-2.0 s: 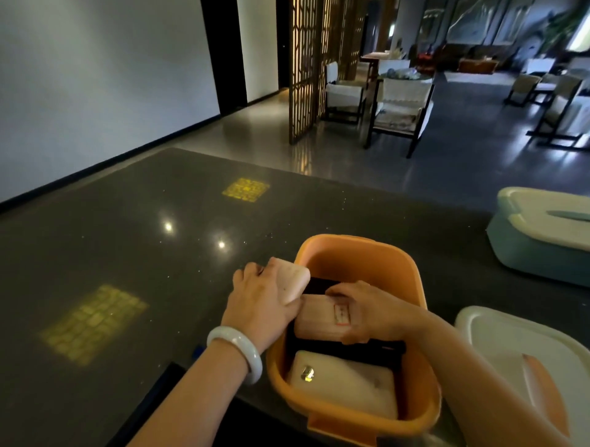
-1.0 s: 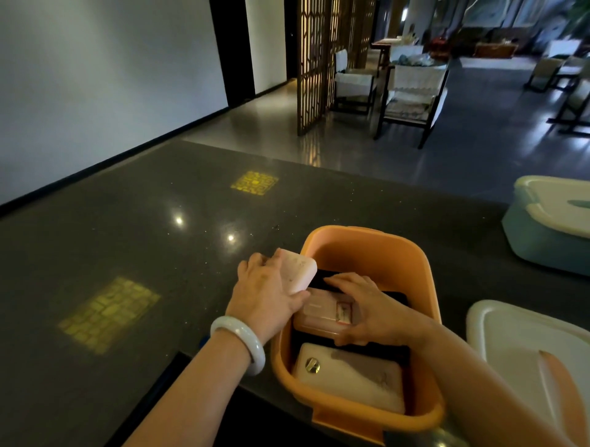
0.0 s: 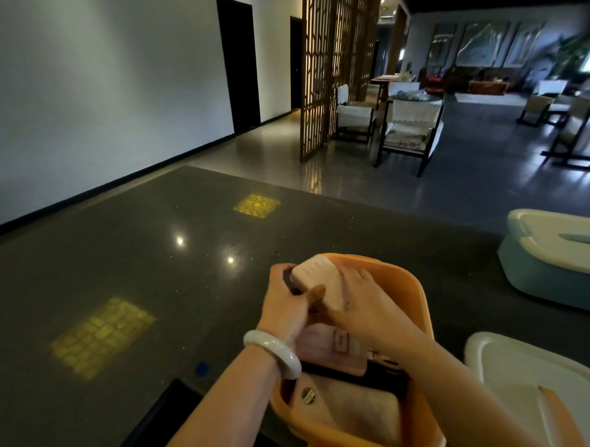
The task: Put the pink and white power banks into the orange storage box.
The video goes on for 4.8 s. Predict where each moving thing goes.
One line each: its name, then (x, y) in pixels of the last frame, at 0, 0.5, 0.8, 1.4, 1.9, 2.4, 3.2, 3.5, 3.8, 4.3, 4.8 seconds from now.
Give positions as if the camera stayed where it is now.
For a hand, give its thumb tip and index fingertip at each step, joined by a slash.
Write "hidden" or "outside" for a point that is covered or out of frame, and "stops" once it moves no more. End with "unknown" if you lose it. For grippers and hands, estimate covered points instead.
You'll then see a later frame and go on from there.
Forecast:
plain pink power bank: (323, 283) (337, 297) (337, 302) (336, 302) (337, 302) hidden hidden hidden hidden hidden hidden
left hand: (324, 286)/(302, 264) (295, 299)/(306, 304) (293, 299)/(296, 296) (293, 299)/(293, 294) (291, 302)/(292, 297) (103, 365)/(97, 346) unknown
right hand: (308, 306)/(311, 272) (337, 315)/(330, 278) (334, 300)/(331, 281) (332, 304)/(328, 284) (330, 297)/(326, 279) (144, 299)/(138, 273) outside outside outside outside outside

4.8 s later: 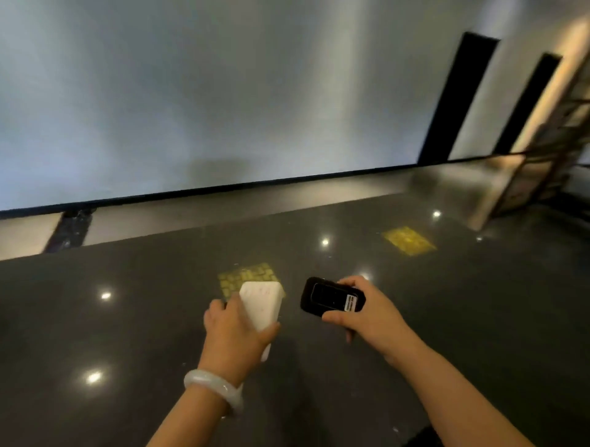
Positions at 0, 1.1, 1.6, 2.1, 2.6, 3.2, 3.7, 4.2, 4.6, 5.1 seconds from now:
white power bank: (259, 308) outside outside outside outside outside outside outside outside outside
small black device with white sticker: (333, 299) outside outside outside outside stops
left hand: (279, 320)/(245, 289) outside outside outside outside outside outside outside outside outside
right hand: (324, 321)/(335, 292) outside outside outside outside outside outside outside outside outside

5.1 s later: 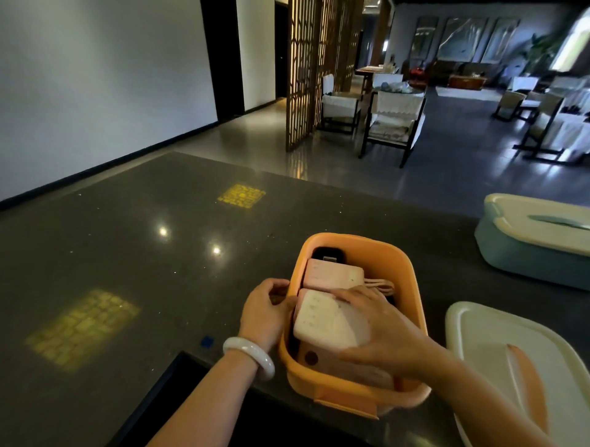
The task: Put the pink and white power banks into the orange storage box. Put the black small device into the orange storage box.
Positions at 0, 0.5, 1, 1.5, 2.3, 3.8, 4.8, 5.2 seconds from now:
white power bank: (332, 323) (330, 348) (330, 350) (329, 347) hidden hidden hidden (326, 345)
black device with silver outline: hidden hidden hidden hidden hidden hidden outside (160, 285)
plain black small device: hidden hidden hidden hidden hidden hidden outside (217, 269)
left hand: (296, 294)/(292, 280) (292, 295)/(289, 281) (292, 293)/(288, 280) (292, 294)/(289, 280) (27, 391)/(1, 368) unknown
right hand: (329, 355)/(332, 288) (325, 374)/(315, 321) (328, 370)/(314, 322) (328, 369)/(311, 321) (88, 356)/(58, 334) unknown

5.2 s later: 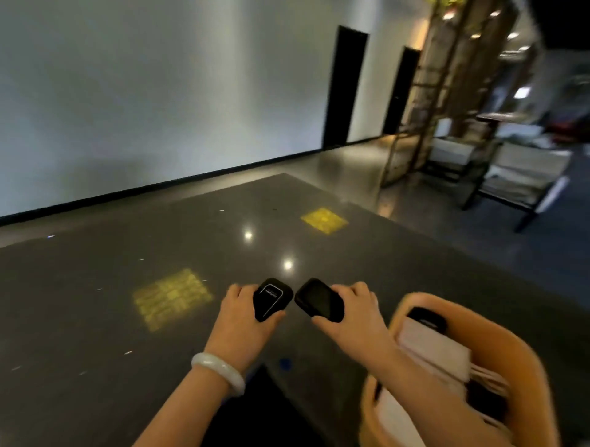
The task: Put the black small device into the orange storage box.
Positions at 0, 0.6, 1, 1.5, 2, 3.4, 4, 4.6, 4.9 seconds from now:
black device with silver outline: (270, 300) (414, 315) (418, 315) (420, 316) (418, 317) (513, 343) (495, 359) stops
plain black small device: (320, 300) (481, 340) (466, 334) (471, 335) (466, 339) (461, 335) stops
left hand: (284, 312)/(264, 289) (432, 329)/(417, 310) (432, 328)/(421, 303) (434, 327)/(424, 298) (429, 331)/(422, 292) (417, 307)/(419, 289) (410, 315)/(414, 286) stops
right hand: (312, 314)/(326, 286) (467, 337)/(477, 328) (472, 328)/(475, 332) (475, 341)/(473, 337) (473, 350)/(473, 341) (526, 335)/(532, 330) (502, 353)/(522, 355) (499, 355)/(520, 356) (500, 359)/(522, 354)

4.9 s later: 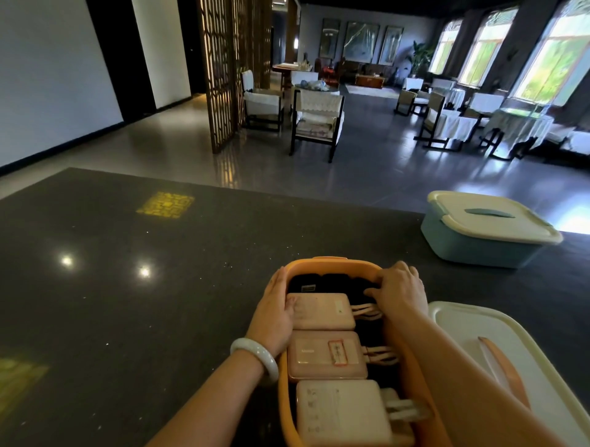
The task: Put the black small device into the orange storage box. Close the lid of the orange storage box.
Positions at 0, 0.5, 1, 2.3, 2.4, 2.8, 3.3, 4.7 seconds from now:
cream lid with orange handle: (504, 371) (504, 371) (504, 371) (542, 397) (544, 398) (569, 378) (477, 319) (373, 387)
left hand: (296, 293)/(285, 261) (294, 293)/(283, 262) (295, 293)/(284, 261) (469, 373)/(430, 344) (469, 374)/(434, 348) (496, 362)/(450, 321) (377, 291)/(346, 265) (341, 404)/(332, 346)
right hand: (367, 286)/(377, 273) (368, 285)/(374, 271) (368, 285)/(372, 271) (554, 387)/(561, 371) (552, 390)/(556, 372) (568, 375)/(573, 357) (464, 294)/(461, 282) outside/(367, 376)

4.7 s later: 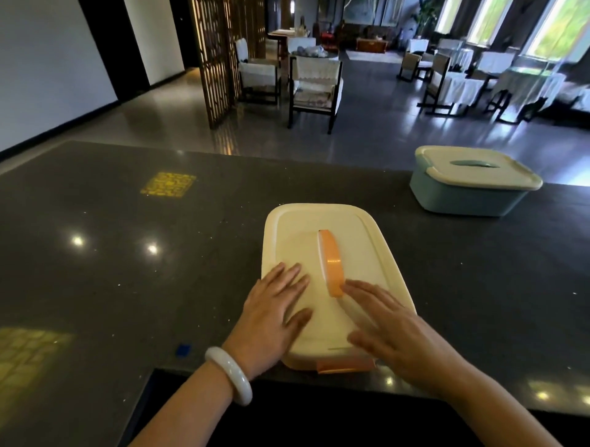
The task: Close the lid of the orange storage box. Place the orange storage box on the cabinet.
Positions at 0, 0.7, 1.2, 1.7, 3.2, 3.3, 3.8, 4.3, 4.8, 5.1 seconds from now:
cream lid with orange handle: (330, 275) (333, 276) (333, 271) (333, 276) (334, 278) (336, 273) (357, 280) (358, 289) (407, 332) outside
orange storage box: (330, 363) (330, 363) (330, 363) hidden (319, 353) (307, 343) (332, 359) (350, 362) (402, 425) outside
left hand: (314, 306)/(310, 269) (315, 308)/(312, 270) (319, 234)/(304, 208) (324, 239)/(323, 214) (328, 245)/(323, 226) (317, 252)/(309, 231) (271, 266)/(269, 285) (276, 246)/(277, 276) (322, 277)/(314, 314) (487, 308)/(464, 348)
right hand: (345, 341)/(336, 283) (346, 354)/(339, 290) (346, 245)/(349, 219) (314, 213)/(319, 209) (350, 209)/(349, 213) (363, 208)/(363, 213) (441, 280)/(444, 272) (441, 270)/(434, 288) (509, 322)/(498, 349) outside

